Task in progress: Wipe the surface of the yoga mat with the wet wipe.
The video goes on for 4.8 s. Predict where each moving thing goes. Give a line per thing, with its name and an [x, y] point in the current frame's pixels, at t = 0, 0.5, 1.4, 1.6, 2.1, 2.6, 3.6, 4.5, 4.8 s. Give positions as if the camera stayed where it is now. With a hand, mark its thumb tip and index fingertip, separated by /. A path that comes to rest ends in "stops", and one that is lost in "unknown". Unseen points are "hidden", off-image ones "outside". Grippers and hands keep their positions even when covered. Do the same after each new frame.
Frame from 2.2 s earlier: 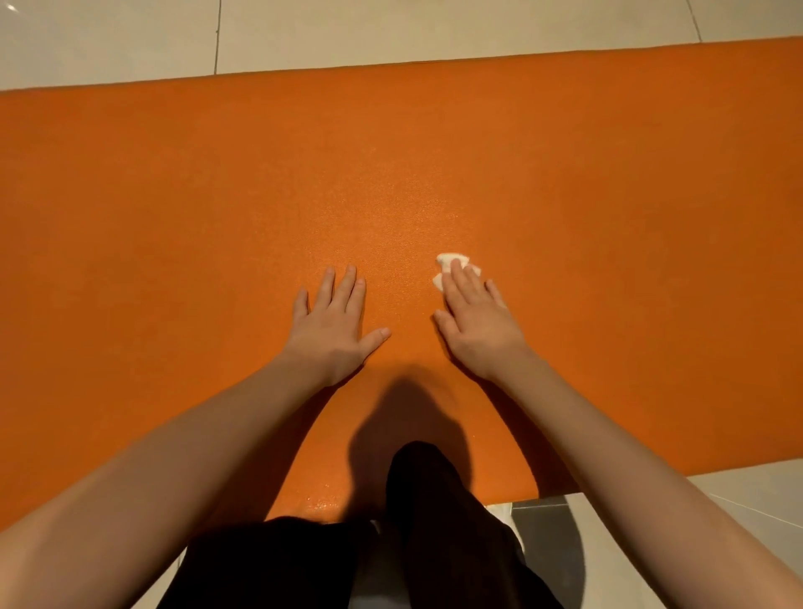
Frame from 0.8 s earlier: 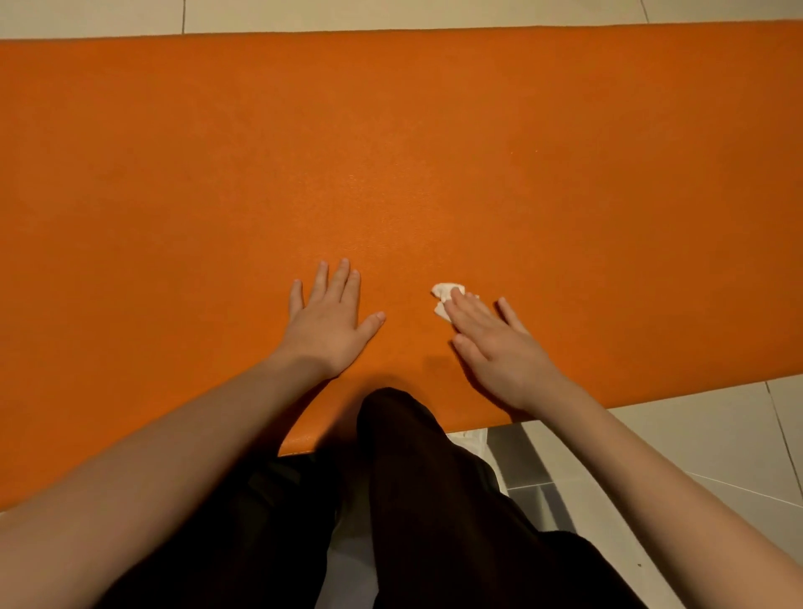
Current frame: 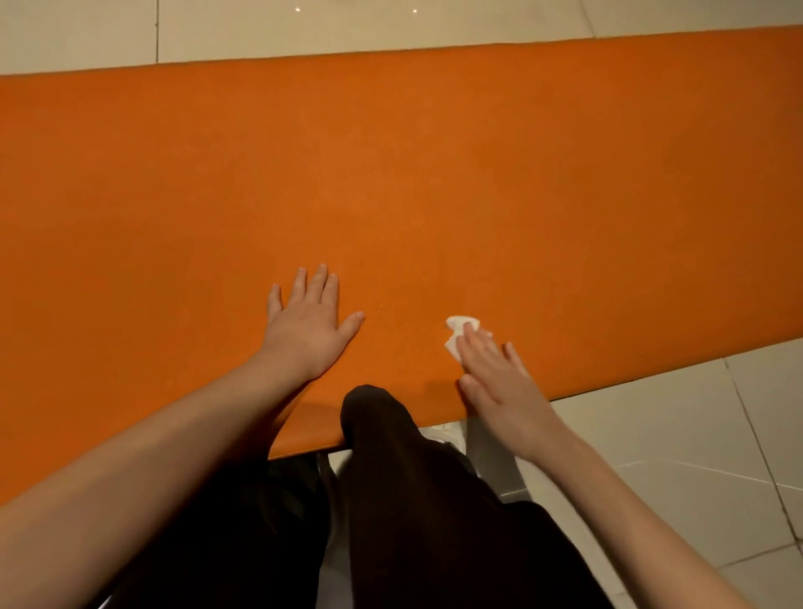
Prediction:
white wet wipe: [465, 337] [469, 359] [489, 310] [465, 315] [464, 289] [460, 259] [445, 225] [439, 223] [448, 192]
left hand: [359, 308]/[330, 269] [384, 326]/[367, 283] [383, 297]/[364, 262] [383, 298]/[363, 262] [384, 298]/[365, 262] [384, 280]/[366, 242] [387, 278]/[367, 244] [388, 275]/[367, 240] [372, 244]/[350, 210]
right hand: [462, 371]/[454, 328] [470, 391]/[462, 346] [486, 335]/[480, 298] [463, 344]/[454, 306] [462, 313]/[456, 278] [439, 284]/[450, 251] [430, 249]/[439, 220] [424, 252]/[428, 217] [436, 219]/[442, 190]

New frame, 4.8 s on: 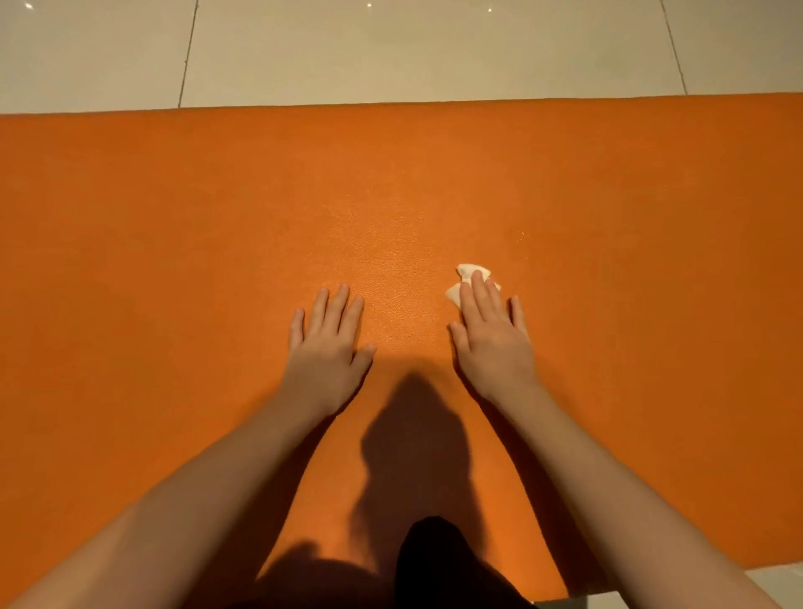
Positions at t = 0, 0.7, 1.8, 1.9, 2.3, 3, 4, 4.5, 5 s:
white wet wipe: [473, 284] [437, 270] [415, 233] [438, 213] [436, 201] [419, 179] [406, 136] [435, 109] [455, 124]
left hand: [374, 338]/[356, 291] [369, 348]/[355, 300] [366, 286]/[349, 240] [366, 284]/[349, 238] [369, 269]/[354, 228] [373, 244]/[357, 202] [382, 242]/[368, 184] [385, 240]/[367, 183] [391, 252]/[366, 185]
right hand: [453, 316]/[467, 277] [422, 308]/[432, 269] [403, 266]/[412, 228] [421, 249]/[434, 209] [421, 235]/[431, 195] [409, 213]/[416, 173] [387, 173]/[404, 131] [414, 137]/[432, 103] [423, 158]/[448, 123]

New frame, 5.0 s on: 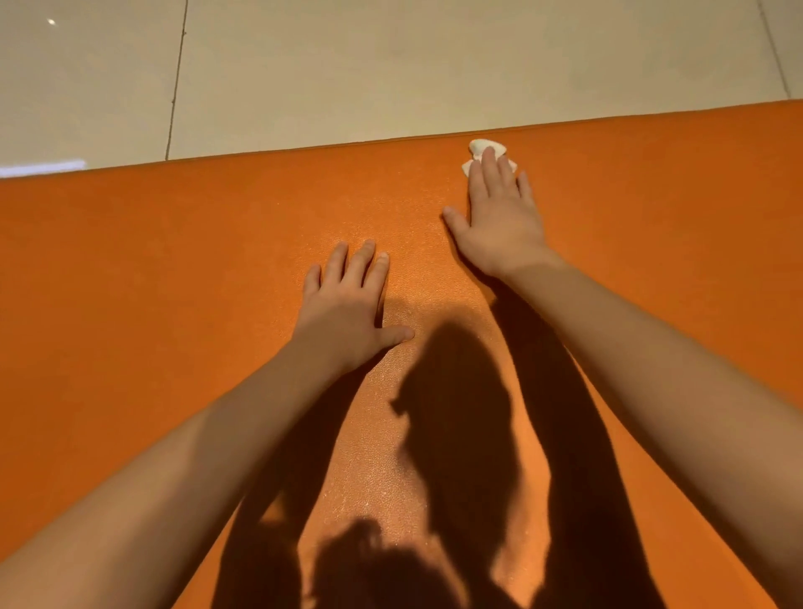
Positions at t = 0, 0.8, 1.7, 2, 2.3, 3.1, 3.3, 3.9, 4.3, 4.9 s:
white wet wipe: [488, 159] [472, 246] [527, 287] [516, 319] [501, 352] [508, 434] [552, 416] [575, 511] [616, 576] outside
left hand: [414, 325]/[381, 242] [439, 353]/[397, 270] [441, 378]/[400, 297] [437, 384]/[398, 315] [439, 417]/[399, 345] [438, 459]/[411, 382] [451, 480]/[421, 401] [465, 531]/[440, 450] [464, 539]/[440, 457] [471, 553]/[445, 469]
right hand: [450, 204]/[479, 156] [461, 294]/[468, 239] [501, 329]/[520, 277] [500, 370]/[507, 311] [493, 414]/[490, 343] [499, 489]/[502, 414] [520, 464]/[537, 399] [570, 559]/[564, 485] outside/[599, 539] outside

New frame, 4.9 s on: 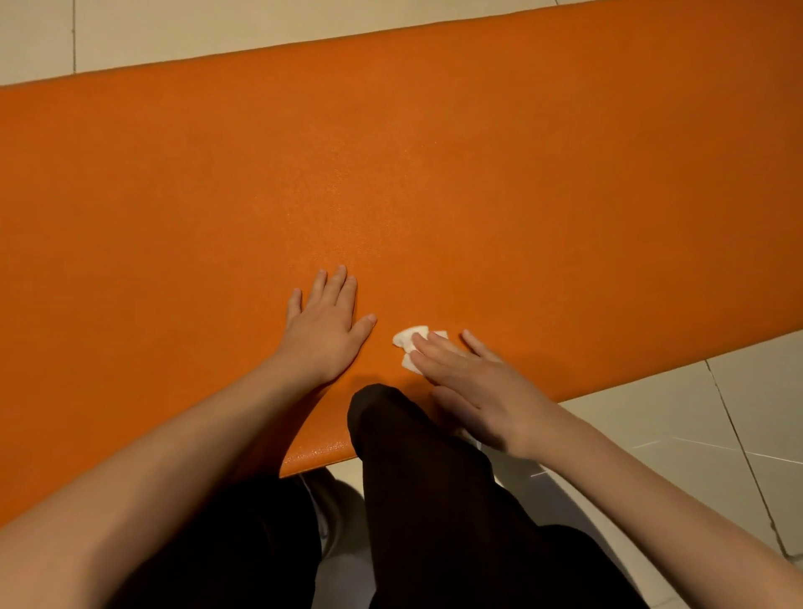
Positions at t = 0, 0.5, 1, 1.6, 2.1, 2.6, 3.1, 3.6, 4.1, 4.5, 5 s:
white wet wipe: [419, 347] [454, 335] [468, 367] [531, 336] [502, 332] [487, 283] [489, 239] [434, 254] [448, 221] [442, 207] [465, 174]
left hand: [371, 309]/[349, 269] [371, 311]/[350, 270] [372, 307]/[351, 267] [408, 323]/[388, 280] [408, 295]/[384, 258] [406, 289]/[384, 252] [406, 289]/[384, 252] [415, 288]/[387, 254] [404, 264]/[381, 225] [408, 257]/[382, 222] [393, 236]/[367, 207]
right hand: [432, 380]/[406, 344] [469, 370]/[441, 329] [481, 417]/[454, 363] [512, 367]/[514, 324] [507, 365]/[488, 325] [486, 311]/[479, 274] [464, 263]/[477, 233] [426, 283]/[425, 247] [441, 250]/[443, 211] [438, 234]/[437, 199] [443, 204]/[459, 170]

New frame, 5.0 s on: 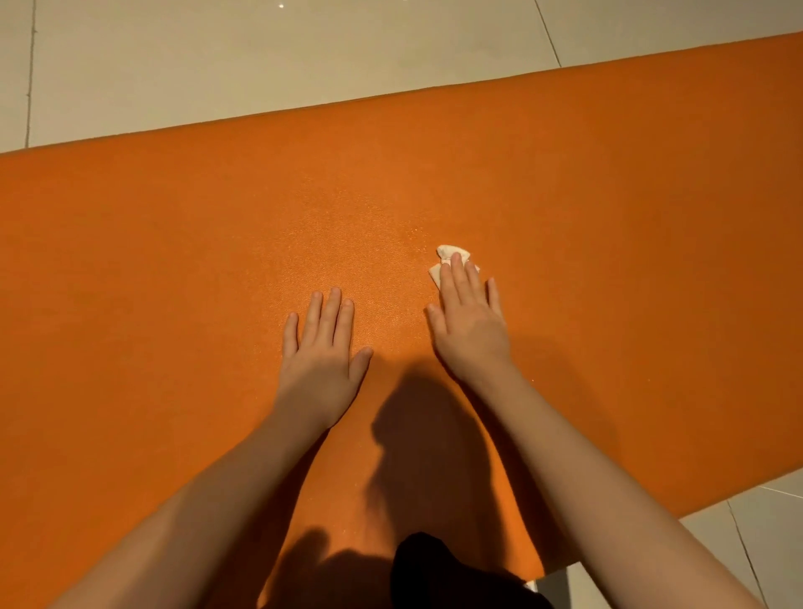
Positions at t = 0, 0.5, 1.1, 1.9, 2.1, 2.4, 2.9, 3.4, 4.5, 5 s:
white wet wipe: [453, 266] [407, 267] [422, 220] [417, 183] [378, 201] [401, 164] [354, 153] [367, 106] [435, 137] [410, 195]
left hand: [370, 342]/[345, 299] [365, 320]/[342, 279] [348, 296]/[324, 258] [336, 252]/[309, 217] [335, 251]/[309, 219] [335, 243]/[308, 214] [342, 236]/[315, 201] [342, 236]/[316, 201] [379, 259]/[341, 211] [383, 279]/[347, 232]
right hand: [428, 301]/[447, 259] [385, 319]/[399, 267] [412, 258]/[420, 219] [407, 218]/[414, 183] [367, 239]/[373, 202] [375, 200]/[391, 163] [349, 192]/[347, 151] [359, 136]/[364, 100] [407, 173]/[426, 137] [401, 238]/[406, 197]

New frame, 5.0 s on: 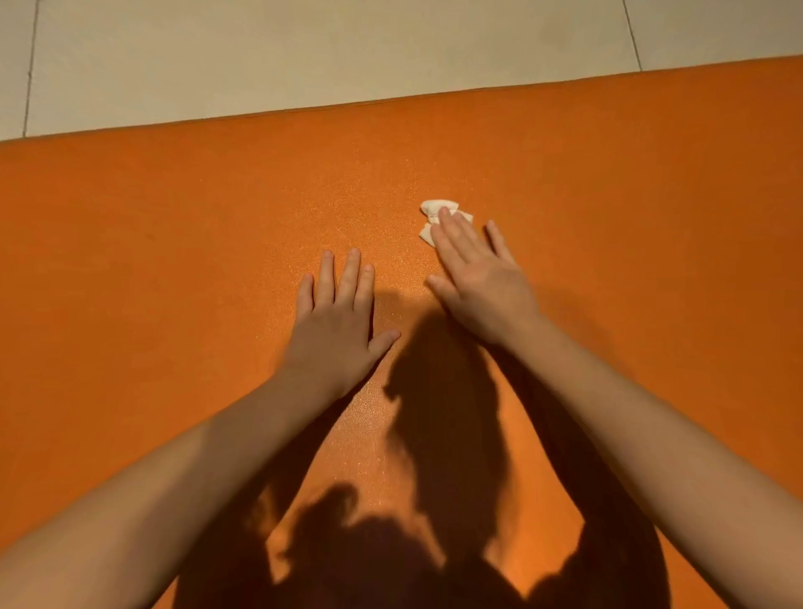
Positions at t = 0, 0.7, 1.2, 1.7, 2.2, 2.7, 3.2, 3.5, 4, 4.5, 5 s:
white wet wipe: [443, 222] [473, 291] [469, 368] [524, 387] [534, 449] [511, 451] [516, 540] [548, 569] outside [597, 595] [652, 565]
left hand: [403, 321]/[366, 258] [397, 374]/[375, 309] [397, 423]/[378, 358] [396, 460]/[379, 398] [414, 495]/[388, 430] [410, 510]/[385, 444] [409, 512]/[384, 444] [409, 513]/[384, 446] [408, 514]/[384, 447] [444, 525]/[410, 452] [419, 560]/[399, 485]
right hand: [427, 274]/[438, 221] [449, 337]/[462, 284] [466, 413]/[463, 353] [514, 432]/[515, 372] [512, 497]/[515, 431] [498, 493]/[496, 431] outside/[497, 508] outside/[526, 524] outside outside/[579, 561] outside/[627, 533]

